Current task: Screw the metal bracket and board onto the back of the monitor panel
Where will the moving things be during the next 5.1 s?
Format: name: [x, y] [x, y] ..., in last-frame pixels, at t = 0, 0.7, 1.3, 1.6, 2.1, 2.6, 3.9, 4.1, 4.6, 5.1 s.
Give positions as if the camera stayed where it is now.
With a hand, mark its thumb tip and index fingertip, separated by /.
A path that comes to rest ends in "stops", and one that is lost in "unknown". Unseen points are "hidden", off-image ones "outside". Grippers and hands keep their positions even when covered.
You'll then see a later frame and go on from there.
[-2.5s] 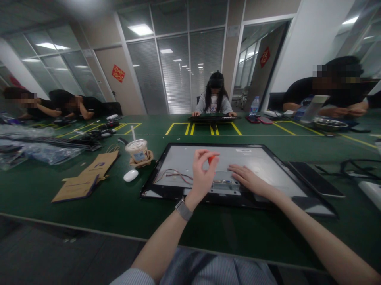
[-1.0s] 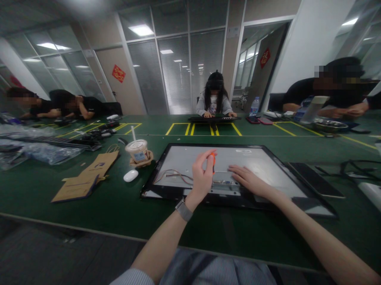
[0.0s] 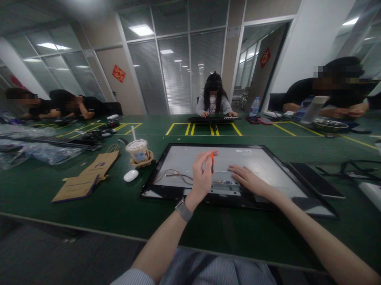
left hand: [210, 157]/[218, 153] [217, 159]/[220, 156] [217, 159]/[219, 156] [215, 159]/[222, 155] [215, 159]/[220, 155] [216, 158]/[217, 157] [216, 157]/[211, 158] [211, 156]/[215, 157] [214, 157]/[217, 156] [219, 159]/[219, 160]

